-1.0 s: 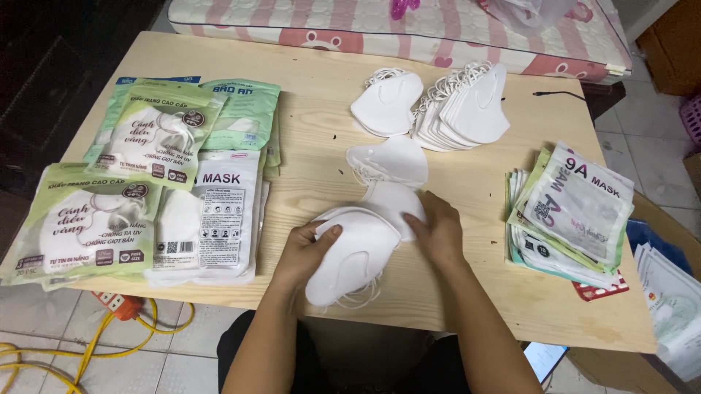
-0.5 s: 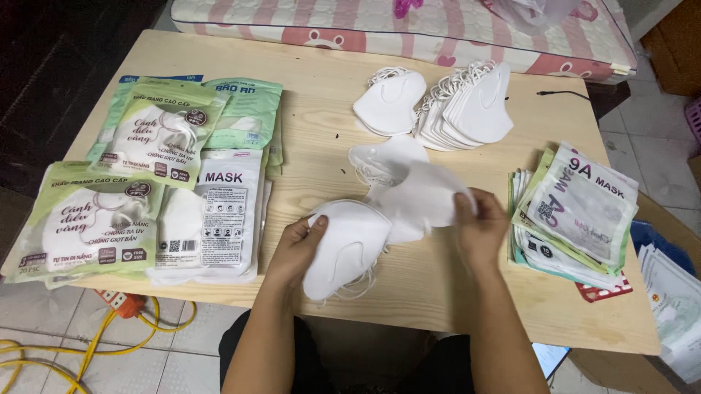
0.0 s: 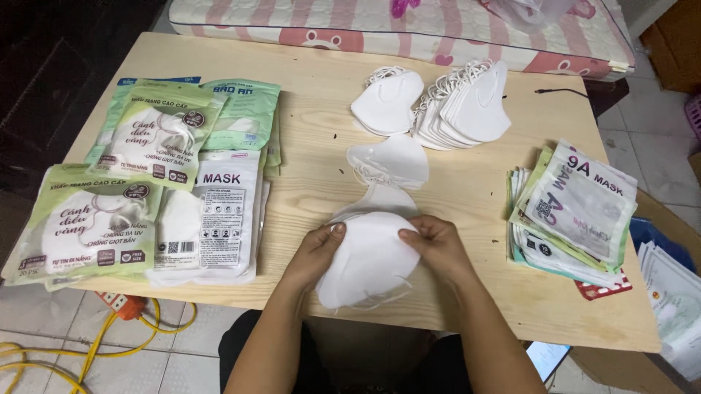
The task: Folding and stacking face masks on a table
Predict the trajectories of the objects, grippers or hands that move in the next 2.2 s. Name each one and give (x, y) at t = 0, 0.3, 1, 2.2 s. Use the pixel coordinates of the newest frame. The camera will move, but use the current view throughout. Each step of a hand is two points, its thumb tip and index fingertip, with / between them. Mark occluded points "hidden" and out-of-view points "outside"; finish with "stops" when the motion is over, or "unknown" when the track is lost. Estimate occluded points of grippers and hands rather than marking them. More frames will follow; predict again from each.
stack of white folded face masks: (361, 256) (360, 260) (322, 235) (345, 249)
white folded face mask: (384, 201) (384, 201) (387, 217) (426, 238)
left hand: (345, 218)/(353, 237) (352, 222)/(357, 240) (288, 205)/(305, 206) (333, 213)/(343, 225)
right hand: (402, 230)/(402, 224) (389, 237)/(389, 233) (401, 219)/(414, 207) (462, 219)/(469, 203)

